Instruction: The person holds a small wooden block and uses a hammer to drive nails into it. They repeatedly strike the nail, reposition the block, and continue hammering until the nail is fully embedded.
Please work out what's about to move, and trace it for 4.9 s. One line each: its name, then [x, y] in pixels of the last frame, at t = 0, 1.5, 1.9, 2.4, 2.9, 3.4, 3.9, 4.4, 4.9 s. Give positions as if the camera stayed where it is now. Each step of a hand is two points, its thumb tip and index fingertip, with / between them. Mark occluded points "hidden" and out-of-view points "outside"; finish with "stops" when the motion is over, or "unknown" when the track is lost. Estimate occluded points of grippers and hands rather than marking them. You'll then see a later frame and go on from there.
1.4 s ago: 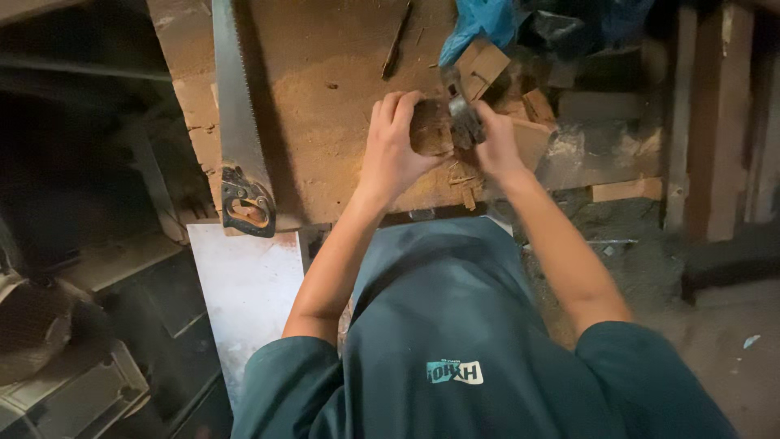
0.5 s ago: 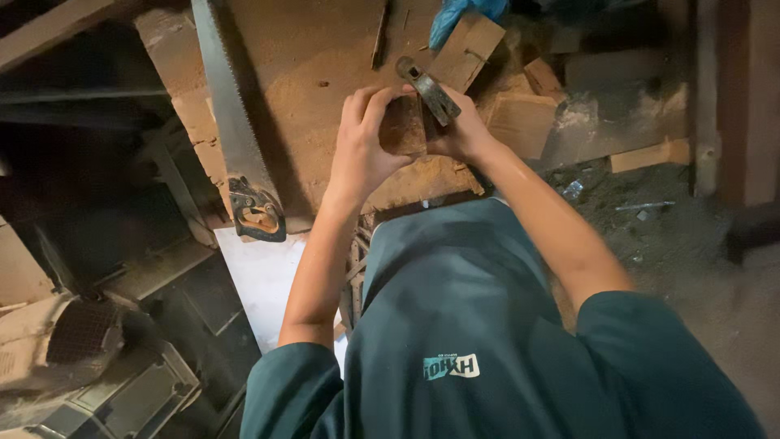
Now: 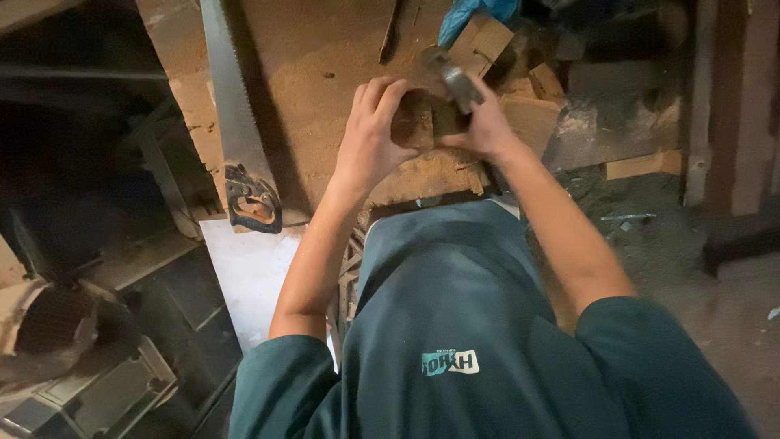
claw hammer: [457, 85] [561, 149] [525, 142] [501, 148] [453, 126] [529, 125] [545, 104] [466, 113] [460, 109]
cracked wooden block: [413, 122] [415, 112] [418, 116] [421, 119] [406, 116] [416, 124] [403, 118] [391, 103] [402, 93]
left hand: [421, 145]/[408, 84] [424, 142]/[406, 82] [422, 136]/[409, 82] [427, 134]/[413, 81] [417, 139]/[400, 80] [426, 142]/[404, 86] [421, 151]/[397, 71] [372, 107]/[378, 94] [384, 103]/[383, 108]
right hand: [434, 140]/[459, 71] [489, 148]/[487, 127] [482, 152]/[481, 138] [478, 154]/[482, 138] [460, 149]/[472, 142] [511, 142]/[511, 132] [523, 123]/[517, 120] [460, 144]/[464, 136] [471, 132]/[471, 119]

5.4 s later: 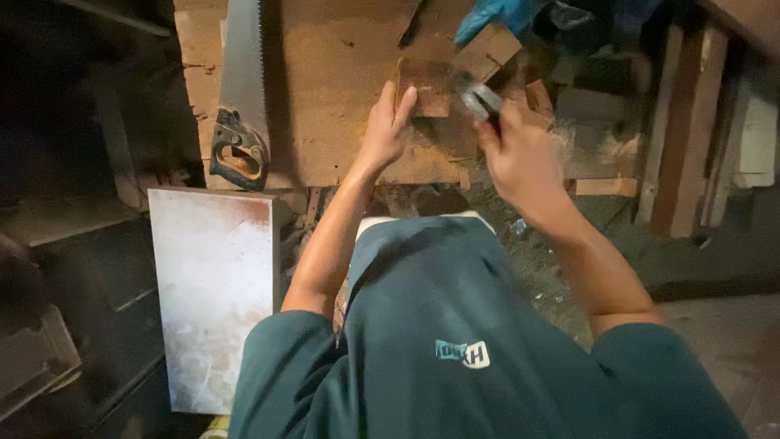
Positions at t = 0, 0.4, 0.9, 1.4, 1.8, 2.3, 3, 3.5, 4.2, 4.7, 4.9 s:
claw hammer: [480, 104] [477, 97] [554, 107] [592, 118] [588, 127] [486, 104] [495, 109] [535, 83] [510, 91] [684, 131] [487, 100]
cracked wooden block: [424, 90] [426, 100] [426, 102] [439, 105] [436, 97] [435, 98] [437, 105] [447, 93] [445, 99] [431, 99] [433, 97]
left hand: [411, 102]/[404, 108] [416, 105]/[402, 97] [412, 110]/[405, 105] [419, 112]/[419, 113] [418, 112]/[415, 113] [420, 112]/[415, 116] [419, 111]/[415, 117] [421, 109]/[415, 116] [426, 110]/[420, 116] [416, 100]/[413, 107] [417, 106]/[414, 115]
right hand: [490, 138]/[505, 143] [482, 135]/[501, 124] [519, 133]/[527, 156] [544, 140]/[535, 148] [496, 134]/[509, 134] [494, 136]/[516, 146] [496, 129]/[514, 131] [517, 133]/[534, 120] [508, 136]/[528, 139] [507, 141]/[529, 123] [492, 134]/[518, 126]

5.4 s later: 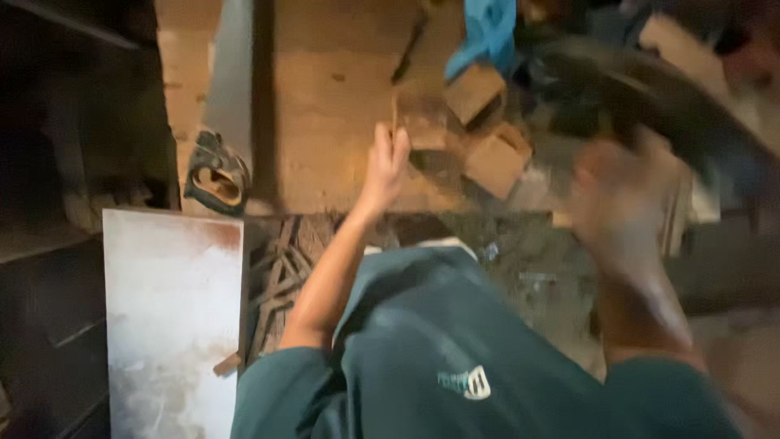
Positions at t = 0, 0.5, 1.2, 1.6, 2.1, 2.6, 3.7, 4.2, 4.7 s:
claw hammer: [646, 104] [508, 138] [548, 168] [467, 149] [508, 135] [511, 137] [605, 178] stops
cracked wooden block: [420, 122] [444, 120] [430, 123] [421, 128] [396, 128] [416, 113] [415, 117] [478, 163] [508, 179]
left hand: [409, 130]/[406, 136] [426, 132]/[416, 133] [416, 134]/[404, 136] [405, 133]/[397, 136] [425, 151]/[378, 117] [411, 127]/[409, 121] [408, 149]/[408, 126] [451, 187]/[453, 152] [467, 195]/[477, 163]
right hand: [542, 140]/[555, 152] [499, 157]/[519, 168] [506, 175]/[515, 177] [476, 175]/[492, 172] [481, 141]/[489, 145] [458, 148]/[466, 148] [431, 121]/[441, 100] [459, 211]/[530, 117] [488, 219]/[564, 164]

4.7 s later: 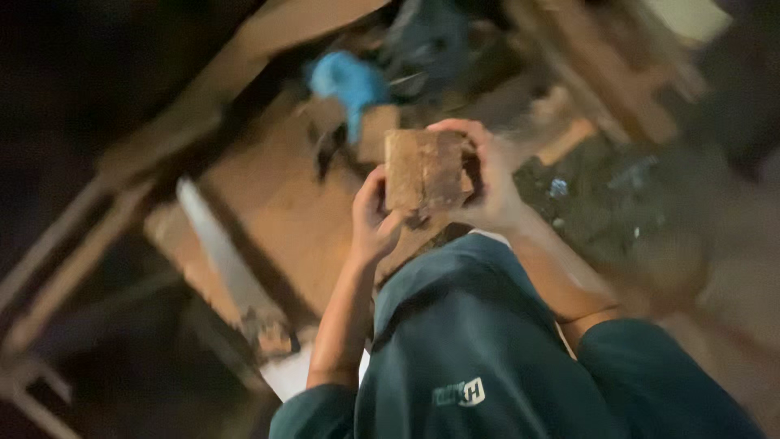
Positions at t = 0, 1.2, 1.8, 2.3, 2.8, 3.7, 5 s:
claw hammer: [329, 146] [329, 146] [329, 146] [329, 146] [329, 146] [329, 146] [486, 156]
cracked wooden block: [424, 171] [537, 233] [488, 163] [446, 164] [454, 212] [457, 163] [455, 144]
left hand: [416, 203]/[404, 173] [504, 244]/[512, 222] [468, 190]/[460, 161] [434, 178]/[437, 171] [435, 186]/[451, 176] [476, 185]/[431, 162] [472, 165]/[426, 153]
right hand: [424, 220]/[440, 129] [520, 258]/[590, 228] [493, 196]/[507, 124] [447, 182]/[451, 124] [466, 192]/[451, 145] [477, 147]/[483, 136] [532, 145]/[545, 150]

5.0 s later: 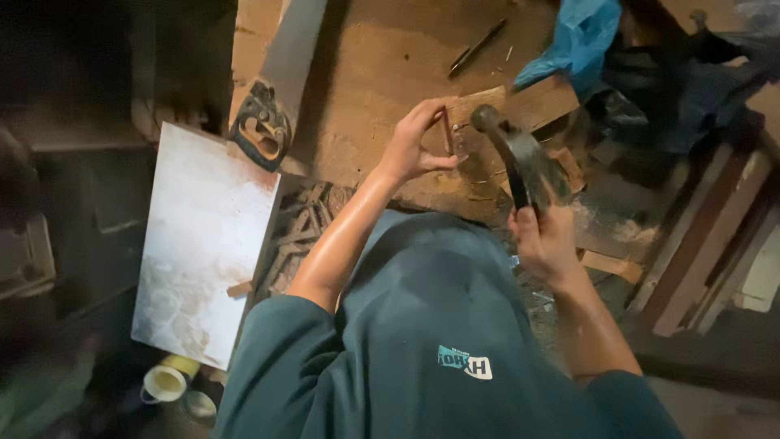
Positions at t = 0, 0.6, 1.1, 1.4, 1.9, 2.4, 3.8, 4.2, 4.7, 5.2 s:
claw hammer: [518, 165] [495, 163] [513, 151] [474, 174] [550, 112] [494, 82] stops
cracked wooden block: [473, 128] [478, 126] [477, 129] [485, 129] [481, 131] [471, 131] [475, 151] [458, 136] stops
left hand: [461, 159]/[448, 103] [463, 160]/[448, 104] [466, 161]/[451, 104] [466, 167]/[455, 106] [464, 168]/[450, 107] [461, 164]/[446, 113] [428, 140]/[447, 116] [460, 162]/[449, 108] [454, 165]/[452, 108] [452, 166]/[452, 114]
right hand: [519, 202]/[516, 217] [510, 203]/[510, 204] [514, 200]/[512, 210] [487, 203]/[495, 219] [539, 148]/[534, 164] [474, 147]/[492, 123] [490, 139]/[468, 139] [471, 132]/[446, 138] [462, 151]/[444, 166] [469, 160]/[465, 161]

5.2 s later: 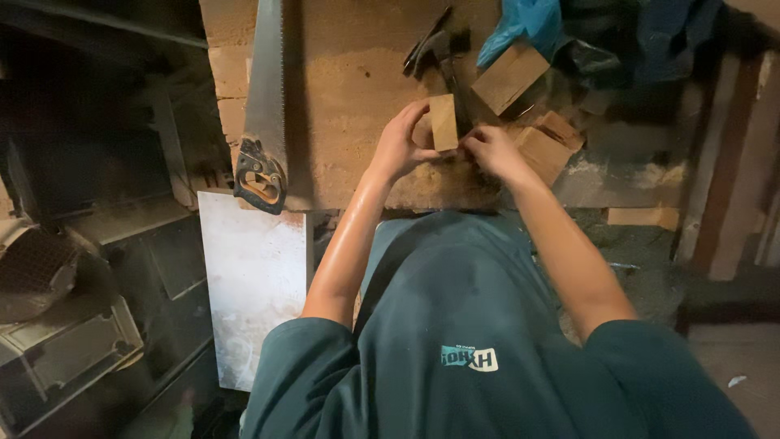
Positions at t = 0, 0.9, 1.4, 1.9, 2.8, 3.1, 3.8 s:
cracked wooden block: [440, 123] [458, 113] stops
flat rectangular wooden block: [509, 77] [509, 77] [509, 77] [510, 68] [499, 82] [497, 73] [488, 70]
black plastic bag: [634, 39] [634, 39] [634, 39] [634, 39] [634, 39] [634, 39] [558, 96]
left hand: [448, 152]/[432, 102] [477, 150]/[476, 133] [511, 145]/[502, 126] [487, 107]/[470, 54] [477, 102]/[476, 96] [486, 95]/[462, 89] [484, 97]/[450, 78]
right hand: [468, 139]/[466, 140] [488, 135]/[486, 130] [521, 150]/[523, 144] [524, 147]/[525, 144] [523, 132]/[524, 127] [515, 120]/[530, 81] [497, 140]/[508, 132]

